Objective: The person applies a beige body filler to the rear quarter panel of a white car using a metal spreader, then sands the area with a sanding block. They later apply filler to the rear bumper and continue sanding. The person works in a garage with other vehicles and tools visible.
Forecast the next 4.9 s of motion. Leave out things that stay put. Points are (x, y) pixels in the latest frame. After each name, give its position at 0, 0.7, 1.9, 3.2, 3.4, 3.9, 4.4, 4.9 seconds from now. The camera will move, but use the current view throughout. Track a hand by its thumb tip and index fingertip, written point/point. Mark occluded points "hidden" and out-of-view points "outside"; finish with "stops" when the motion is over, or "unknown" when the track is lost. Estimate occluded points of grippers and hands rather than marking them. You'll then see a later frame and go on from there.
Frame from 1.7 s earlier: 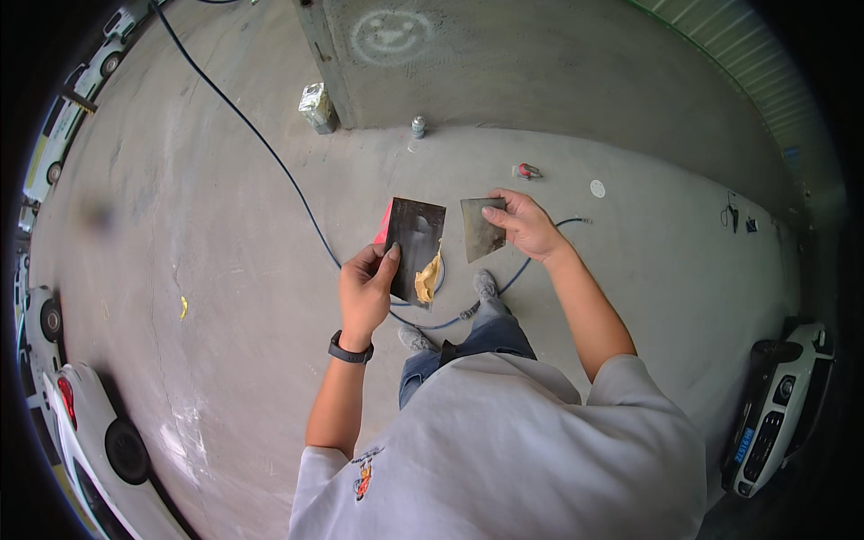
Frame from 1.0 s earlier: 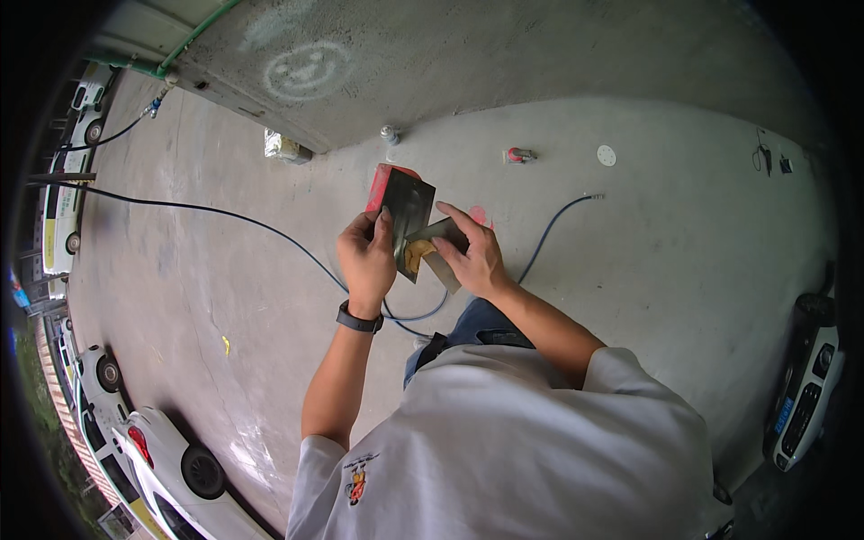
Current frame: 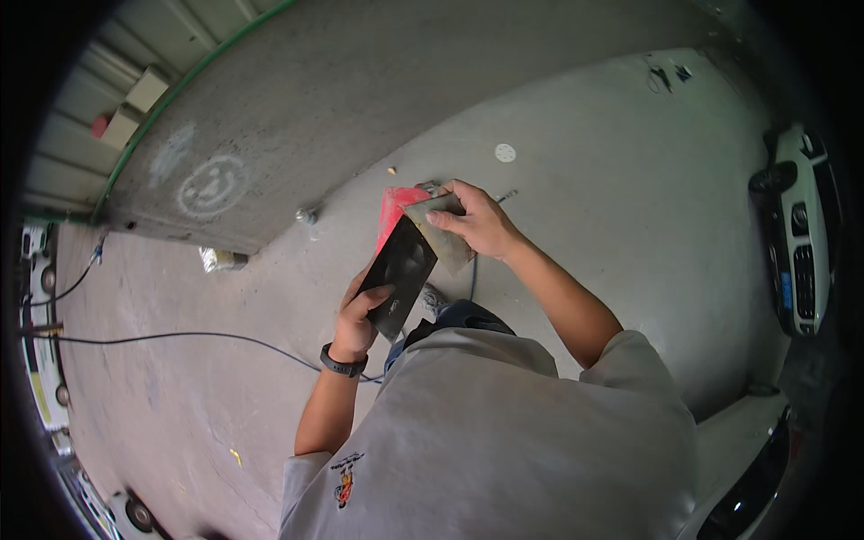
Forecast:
large dark metal spreader: (400, 274) (560, 288) (755, 266) (786, 273) (783, 279) (801, 273) (807, 272) (803, 263)
small grey-green spreader: (441, 231) (556, 319) (763, 297) (792, 300) (791, 303) (807, 283) (811, 274) (812, 263)
red plastic spreader: (397, 211) (579, 242) (768, 265) (790, 266) (785, 285) (802, 281) (806, 280) (807, 238)
left hand: (378, 288)/(398, 276) (545, 309)/(566, 277) (755, 250)/(755, 268) (787, 267)/(784, 271) (784, 274)/(783, 281) (801, 270)/(800, 277) (808, 274)/(805, 277) (805, 261)/(803, 264)
right hand: (426, 216)/(435, 202) (552, 304)/(576, 289) (762, 291)/(766, 299) (792, 293)/(791, 296) (794, 300)/(793, 303) (808, 283)/(808, 289) (811, 274)/(813, 277) (811, 262)/(813, 263)

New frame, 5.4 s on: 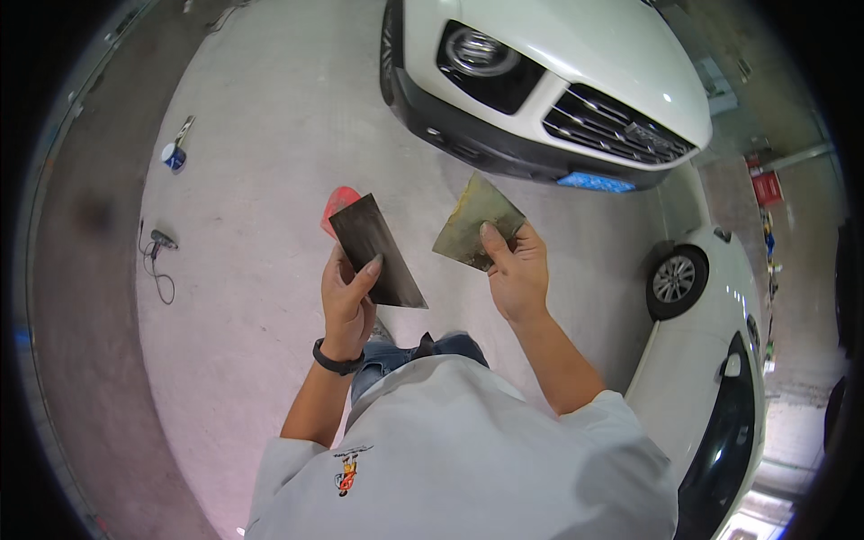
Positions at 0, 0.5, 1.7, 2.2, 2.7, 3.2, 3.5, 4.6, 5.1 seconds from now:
large dark metal spreader: (377, 252) (246, 134) outside outside outside outside outside outside outside
small grey-green spreader: (477, 224) (285, 130) outside outside outside outside outside outside outside
red plastic spreader: (339, 209) (206, 128) outside outside outside outside outside outside outside
left hand: (374, 255)/(369, 226) (255, 123)/(240, 126) outside outside outside outside outside outside outside
right hand: (485, 232)/(477, 217) (287, 142)/(280, 118) outside outside outside outside outside outside outside

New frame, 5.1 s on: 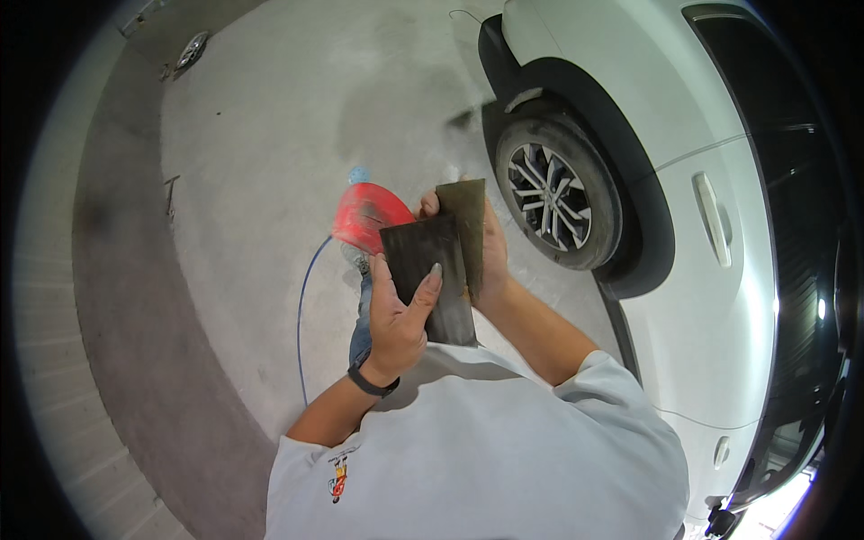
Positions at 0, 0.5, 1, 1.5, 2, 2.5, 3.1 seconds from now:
large dark metal spreader: (429, 279) (369, 26) outside outside outside outside outside
small grey-green spreader: (466, 223) (410, 50) outside outside outside outside outside
red plastic spreader: (370, 219) (333, 3) outside outside outside outside outside
left hand: (426, 272)/(408, 237) (372, 17)/(369, 15) outside outside outside outside outside
right hand: (470, 184)/(435, 204) (423, 29)/(405, 46) outside outside outside outside outside

